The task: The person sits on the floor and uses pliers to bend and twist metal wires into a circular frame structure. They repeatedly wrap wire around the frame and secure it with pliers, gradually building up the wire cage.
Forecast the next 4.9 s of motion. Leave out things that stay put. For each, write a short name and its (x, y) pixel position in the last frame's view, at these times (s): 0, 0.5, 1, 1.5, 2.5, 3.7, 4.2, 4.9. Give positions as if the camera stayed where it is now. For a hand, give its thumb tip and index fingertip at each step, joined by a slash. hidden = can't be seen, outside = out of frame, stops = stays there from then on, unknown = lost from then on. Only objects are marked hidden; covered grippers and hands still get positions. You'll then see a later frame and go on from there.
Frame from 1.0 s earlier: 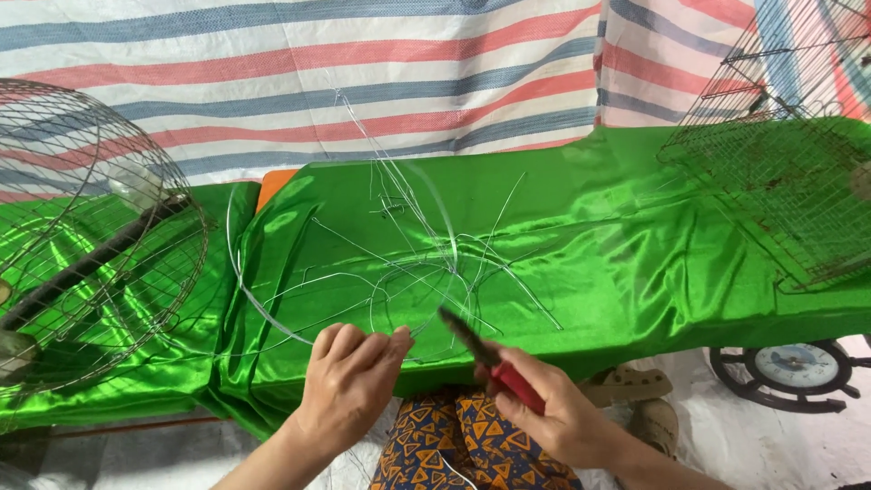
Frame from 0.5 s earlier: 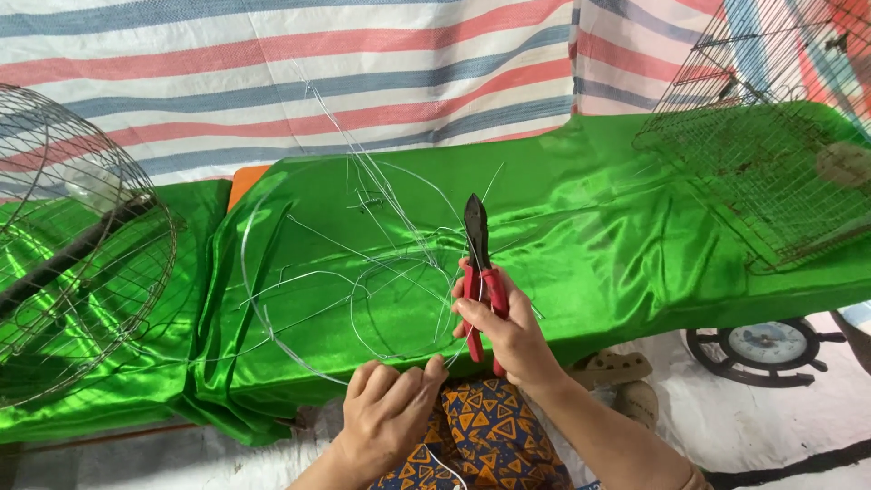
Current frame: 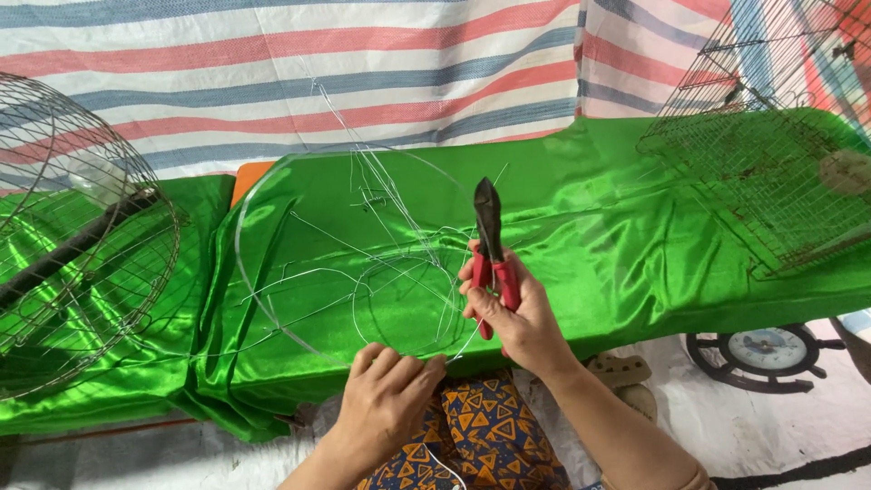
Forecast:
red-handled pliers: (493, 259) (497, 256) (497, 253) (506, 336) (466, 396) (525, 365) (489, 406) (475, 418)
large silver wire hoop: (362, 261) (377, 249) (387, 253) (324, 249) (339, 271) (348, 342) (408, 415) (405, 424)
left hand: (435, 366)/(440, 360) (429, 360)/(435, 362) (426, 378)/(425, 375) (367, 342)/(380, 341) (368, 367)/(383, 348) (386, 398)/(368, 391) (392, 423)/(385, 415) (383, 417)/(371, 411)
right hand: (470, 291)/(464, 252) (479, 286)/(472, 248) (482, 291)/(472, 247) (509, 353)/(476, 323) (478, 428)/(442, 409) (557, 403)/(497, 353) (537, 430)/(464, 441) (503, 444)/(466, 448)

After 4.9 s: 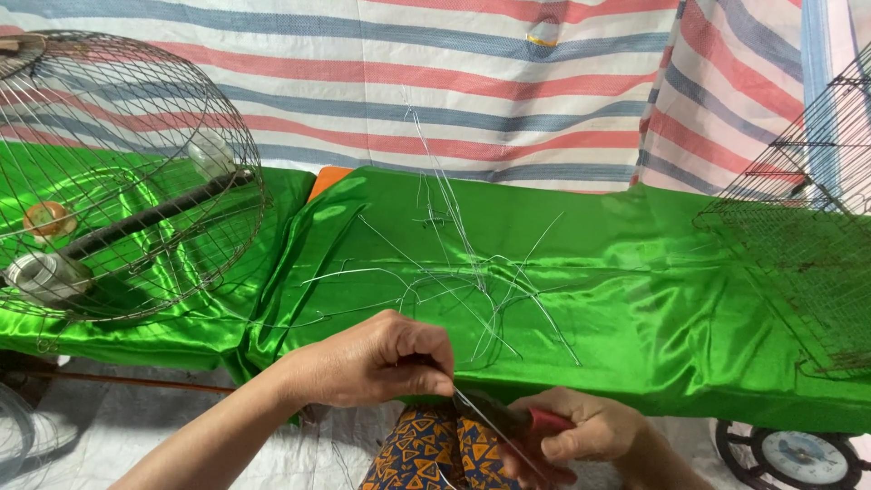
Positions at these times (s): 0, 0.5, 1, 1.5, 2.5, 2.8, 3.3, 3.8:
red-handled pliers: (520, 426) (555, 412) (557, 374) (572, 354) (519, 376) (549, 351) (611, 303) (593, 315)
large silver wire hoop: (470, 406) (478, 386) (476, 369) (411, 297) (426, 267) (487, 292) (471, 301) (468, 297)
left hand: (453, 394)/(439, 388) (474, 384)/(447, 389) (486, 364)/(462, 372) (481, 334)/(469, 340) (458, 337)/(457, 331) (430, 322)/(436, 306) (374, 280)/(383, 274) (379, 296)/(385, 291)
right hand: (547, 453)/(505, 454) (570, 436)/(530, 394) (585, 382)/(551, 354) (583, 361)/(553, 324) (519, 411)/(506, 358) (542, 386)/(530, 359) (611, 315)/(620, 305) (599, 307)/(592, 292)

